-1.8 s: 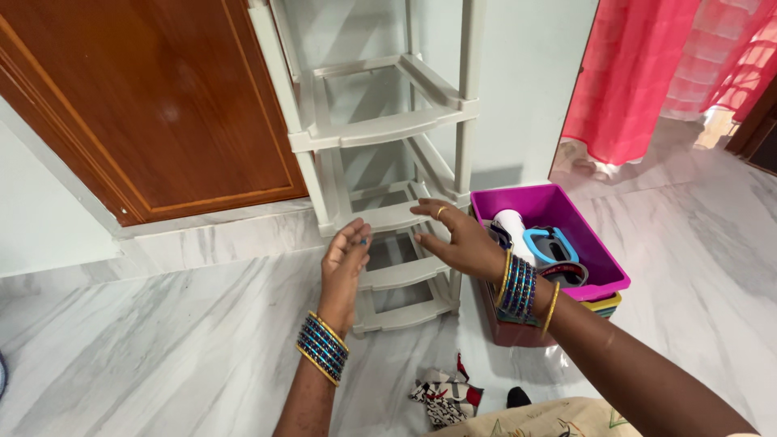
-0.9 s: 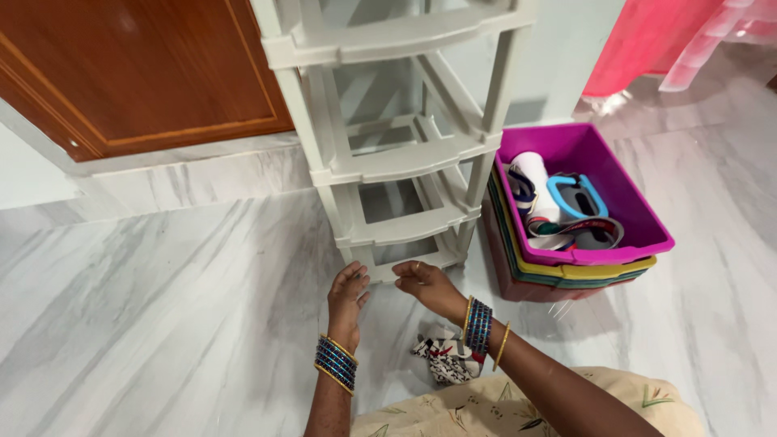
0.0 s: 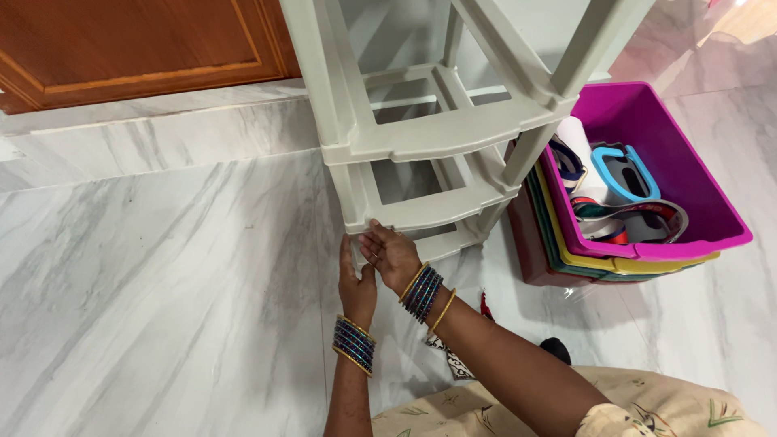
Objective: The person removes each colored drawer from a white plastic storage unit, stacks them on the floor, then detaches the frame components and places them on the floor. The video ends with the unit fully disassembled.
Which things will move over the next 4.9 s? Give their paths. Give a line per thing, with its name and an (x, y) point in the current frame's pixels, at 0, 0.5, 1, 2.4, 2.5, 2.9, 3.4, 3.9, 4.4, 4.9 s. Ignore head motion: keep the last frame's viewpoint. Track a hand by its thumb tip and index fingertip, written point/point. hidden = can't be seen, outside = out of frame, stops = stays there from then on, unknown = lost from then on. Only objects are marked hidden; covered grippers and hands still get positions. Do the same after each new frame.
white plastic storage rack frame: (431, 115) (436, 130) (438, 137) (437, 129) (434, 132) (437, 140) (403, 133) (391, 126) (404, 123) (515, 11)
left hand: (368, 264)/(344, 236) (375, 259)/(352, 234) (380, 260)/(356, 244) (361, 261)/(341, 252) (359, 259)/(341, 252) (356, 263)/(338, 248) (424, 295)/(414, 286) (461, 242)/(458, 238) (453, 244)/(457, 242) (460, 204)/(461, 195)
right hand: (375, 222)/(373, 227) (383, 238)/(382, 246) (381, 243)/(380, 251) (374, 242)/(372, 249) (373, 244)/(372, 250) (381, 251)/(375, 256) (488, 236)/(488, 229) (472, 231)/(478, 213) (471, 235)/(477, 215) (514, 202)/(538, 170)

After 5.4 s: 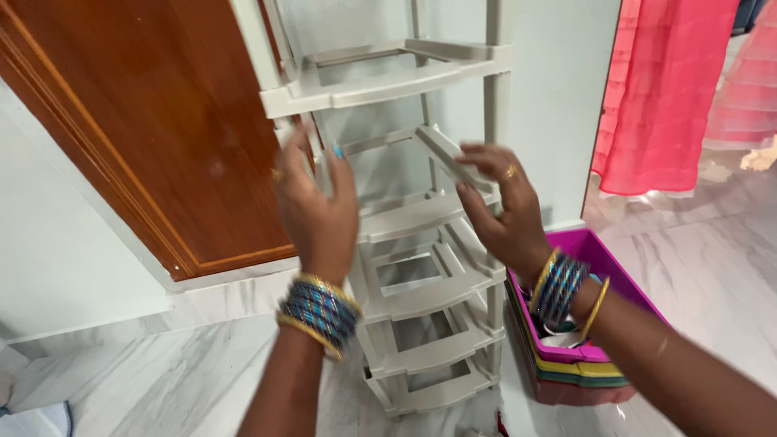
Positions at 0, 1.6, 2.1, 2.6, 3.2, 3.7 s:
white plastic storage rack frame: (407, 206) (414, 191) (416, 196) (414, 198) (403, 198) (370, 212)
left hand: (338, 161)/(312, 133) (313, 89)/(284, 66) (324, 89)/(292, 66) (300, 99)/(283, 79) (286, 93)/(206, 86) (287, 75)/(236, 69)

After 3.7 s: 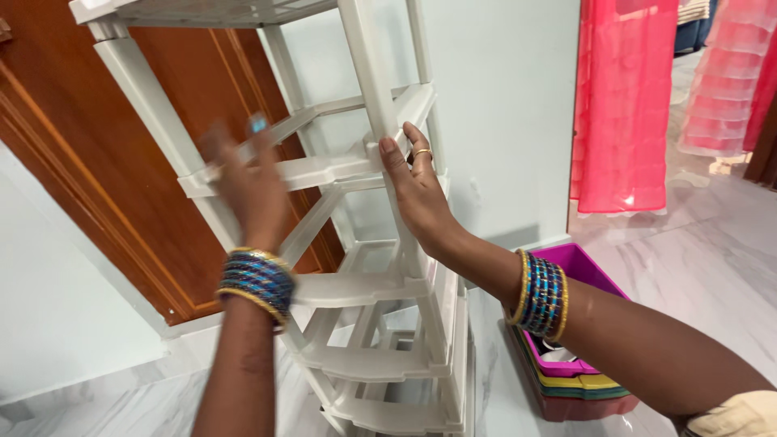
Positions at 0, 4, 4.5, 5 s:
white plastic storage rack frame: (352, 243) (345, 279) (351, 276) (359, 259)
left hand: (263, 123)/(216, 119) (217, 105)/(246, 115) (238, 94)/(249, 96) (262, 175)/(207, 152)

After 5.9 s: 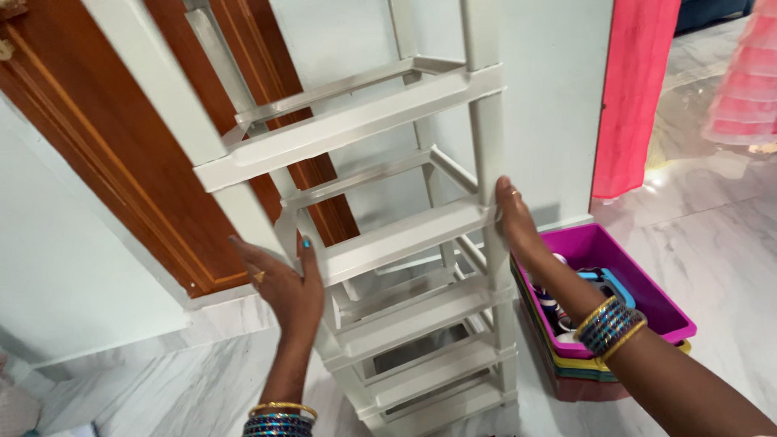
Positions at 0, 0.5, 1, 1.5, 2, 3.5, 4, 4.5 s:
white plastic storage rack frame: (382, 225) (357, 236) (383, 234) (367, 234) (385, 236) (393, 261) (400, 264) (394, 251)
left hand: (310, 242)/(231, 240) (232, 220)/(188, 238) (256, 215)/(267, 210) (183, 211)/(186, 196) (285, 118)/(214, 87) (263, 139)/(203, 86) (272, 139)/(211, 89) (244, 147)/(216, 125)
right hand: (506, 182)/(501, 187) (439, 308)/(453, 259) (375, 388)/(406, 309) (447, 253)/(483, 194) (483, 193)/(491, 185) unknown

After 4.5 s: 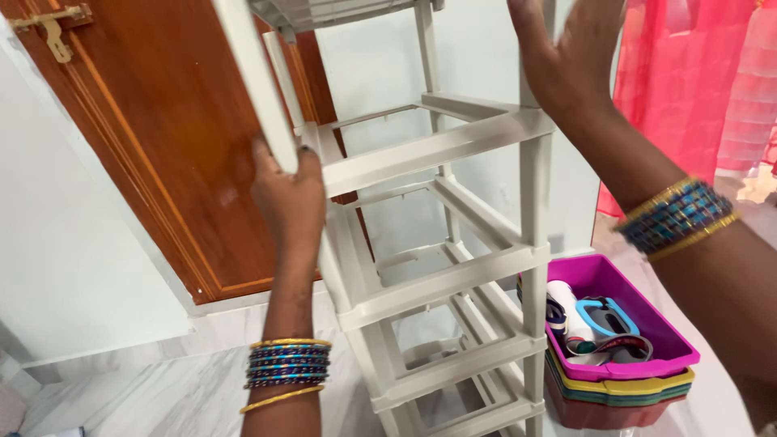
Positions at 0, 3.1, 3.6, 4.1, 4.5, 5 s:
white plastic storage rack frame: (425, 249) (376, 275) (382, 276) (375, 259) (395, 271) (395, 271)
white plastic top panel: (340, 10) hidden hidden hidden hidden (750, 126)
left hand: (306, 148)/(282, 129) (421, 99)/(403, 119) (421, 99)/(390, 113) (434, 84)/(404, 89) (506, 146)/(436, 110) (577, 107)/(617, 111)

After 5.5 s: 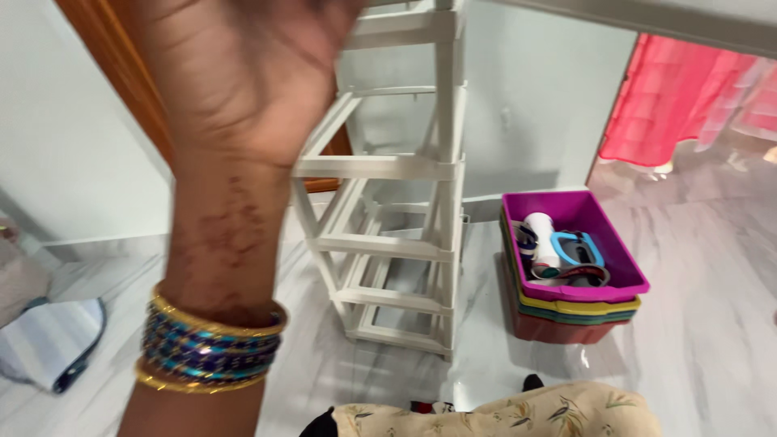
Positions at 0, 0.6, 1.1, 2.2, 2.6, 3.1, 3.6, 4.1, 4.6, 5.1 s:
white plastic top panel: (643, 12) outside (80, 412) outside outside (156, 402) stops
left hand: outside outside outside outside outside (237, 419)/(237, 404) (296, 274)/(297, 252) (370, 90)/(353, 47) outside outside
right hand: (673, 64)/(729, 10) (259, 316)/(251, 268) (269, 408)/(264, 386) outside/(318, 431) outside/(308, 434) (282, 384)/(283, 375) (346, 260)/(339, 243) (452, 3)/outside outside outside

